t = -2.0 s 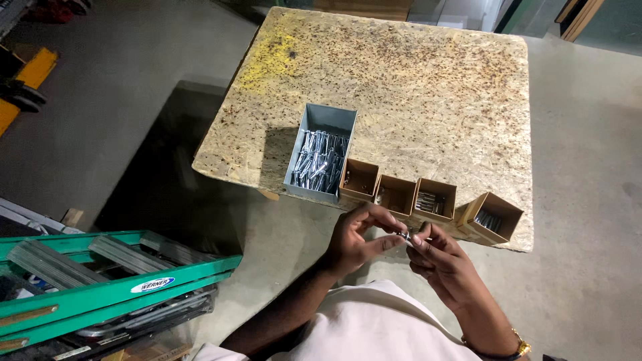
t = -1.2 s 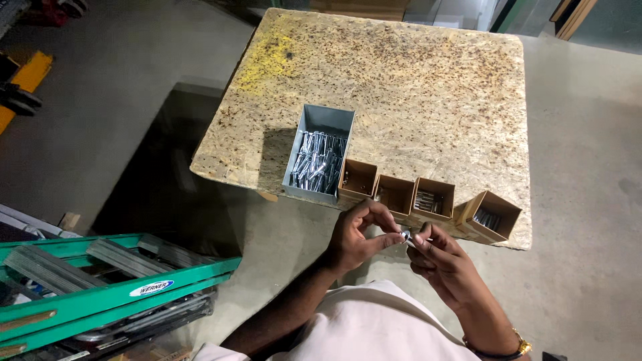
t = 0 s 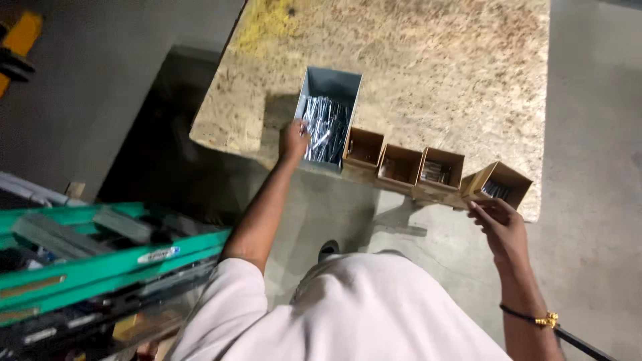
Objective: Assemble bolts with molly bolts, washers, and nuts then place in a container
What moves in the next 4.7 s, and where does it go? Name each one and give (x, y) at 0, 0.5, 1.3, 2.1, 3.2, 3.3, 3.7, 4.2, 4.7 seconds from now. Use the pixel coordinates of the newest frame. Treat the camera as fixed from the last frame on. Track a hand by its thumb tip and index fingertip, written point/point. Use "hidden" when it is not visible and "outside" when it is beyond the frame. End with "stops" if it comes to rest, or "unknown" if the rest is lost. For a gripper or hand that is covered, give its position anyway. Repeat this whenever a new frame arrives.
silver bolt: hidden hidden hidden (490, 229) (430, 210) (421, 210) (385, 225) (404, 243) (455, 264)
slotted metal molly sleeve: hidden hidden hidden hidden (410, 196) (400, 197) (364, 218) (402, 242) (456, 267)
left hand: (308, 131)/(307, 124) (334, 152)/(333, 143) (369, 193)/(375, 183) (443, 171)/(440, 176) (397, 190)/(396, 176) (389, 194)/(387, 181) (378, 229)/(382, 220) (418, 266)/(427, 227) (401, 160)/(402, 167)
right hand: (466, 203)/(474, 200) (495, 191)/(491, 185) (490, 182)/(493, 179) (495, 221)/(488, 222) (437, 207)/(441, 207) (427, 207)/(430, 208) (391, 223)/(393, 224) (412, 226)/(412, 218) (459, 251)/(445, 256)

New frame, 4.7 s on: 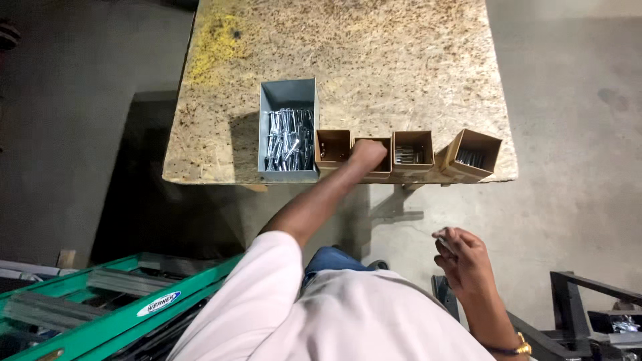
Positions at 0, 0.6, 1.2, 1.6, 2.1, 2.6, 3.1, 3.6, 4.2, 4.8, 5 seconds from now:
silver bolt: (446, 240) (466, 252) (471, 248) (461, 235) (438, 218) (447, 227) (448, 229) (468, 231) (422, 242) (406, 258) (404, 261)
slotted metal molly sleeve: (448, 243) hidden hidden (462, 236) (456, 233) (448, 229) hidden hidden hidden hidden hidden
metal washer: hidden hidden hidden hidden (435, 216) (442, 220) (444, 230) (465, 232) (417, 242) (402, 259) (400, 261)
small metal nut: hidden hidden hidden hidden hidden hidden hidden hidden (413, 246) (396, 262) (394, 266)
left hand: (376, 151)/(378, 158) (370, 152)/(370, 157) (372, 153)/(370, 159) (383, 155)/(381, 158) (438, 223)/(435, 220) (438, 230)/(439, 223) (342, 152)/(344, 150) (347, 138)/(353, 142) (417, 252)/(418, 245) (397, 267)/(396, 260) (398, 274)/(392, 265)
right hand: (447, 226)/(435, 234) (461, 248)/(454, 249) (470, 244)/(463, 247) (462, 219)/(459, 232) (440, 209)/(434, 207) (451, 212)/(428, 204) (451, 225)/(443, 216) (471, 231)/(467, 222) (423, 245)/(422, 234) (405, 261)/(402, 251) (404, 262)/(402, 250)

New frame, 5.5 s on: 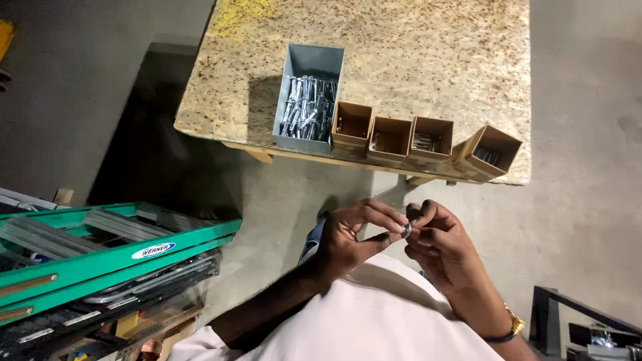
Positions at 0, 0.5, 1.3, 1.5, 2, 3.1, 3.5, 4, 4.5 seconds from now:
silver bolt: (410, 232) (362, 223) (319, 236) (325, 236) (379, 232) (408, 213) (388, 211) (376, 215) (370, 212)
slotted metal molly sleeve: hidden hidden hidden hidden hidden (414, 214) (394, 213) (378, 216) (374, 214)
metal washer: (406, 231) (359, 223) (317, 236) (322, 235) (376, 232) (401, 212) (378, 208) (364, 211) (354, 206)
small metal nut: (402, 231) (343, 221) (296, 236) (319, 233) (365, 233) (396, 210) (371, 205) (357, 208) (350, 204)
left hand: (404, 238)/(400, 231) (341, 229)/(345, 214) (293, 245)/(290, 218) (290, 245)/(294, 222) (365, 238)/(361, 228) (394, 208)/(380, 217) (368, 201)/(364, 210) (354, 210)/(351, 215) (343, 203)/(352, 204)
right hand: (410, 232)/(415, 228) (362, 228)/(375, 221) (322, 241)/(327, 235) (329, 239)/(334, 235) (382, 238)/(388, 233) (403, 218)/(410, 213) (383, 215)/(390, 208) (373, 229)/(376, 212) (368, 220)/(367, 212)

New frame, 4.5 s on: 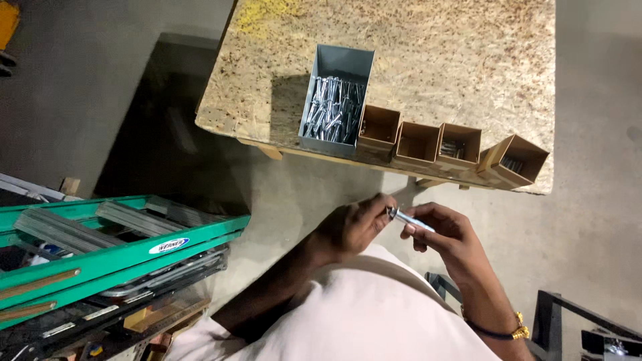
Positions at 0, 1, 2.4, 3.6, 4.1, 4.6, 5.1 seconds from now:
silver bolt: (410, 220) (347, 126) hidden hidden hidden hidden hidden
silver bolt: hidden hidden hidden (528, 267) (477, 203) (449, 194) (444, 216)
slotted metal molly sleeve: hidden hidden hidden hidden (475, 179) (441, 179) (441, 215)
left hand: (386, 210)/(394, 212) (352, 130)/(350, 123) (380, 197)/(378, 192) (463, 149)/(471, 144) (463, 170)/(466, 155) (441, 184)/(448, 154) (465, 226)/(461, 211)
right hand: (406, 227)/(404, 219) (443, 202)/(445, 196) (504, 160)/(514, 155) (535, 258)/(528, 247) (481, 206)/(475, 198) (457, 200)/(459, 197) (457, 204)/(432, 196)

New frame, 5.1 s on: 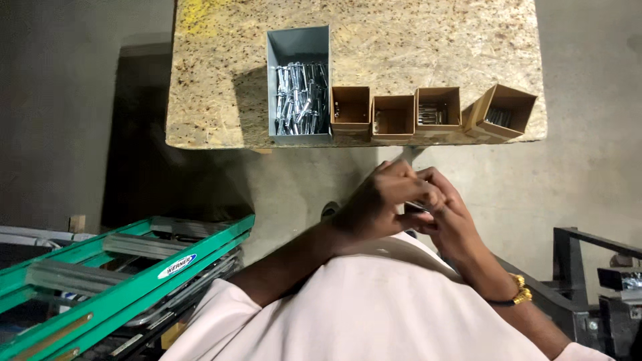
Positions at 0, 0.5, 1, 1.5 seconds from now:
silver bolt: (418, 208) (461, 209) (485, 229) (483, 227)
slotted metal molly sleeve: (415, 208) (463, 212) (488, 231) (486, 230)
left hand: (439, 219)/(432, 203) (395, 124)/(396, 119) (391, 113)/(389, 118) (382, 115)/(381, 119)
right hand: (430, 192)/(407, 183) (463, 204)/(453, 195) (485, 228)/(477, 218) (483, 227)/(475, 218)

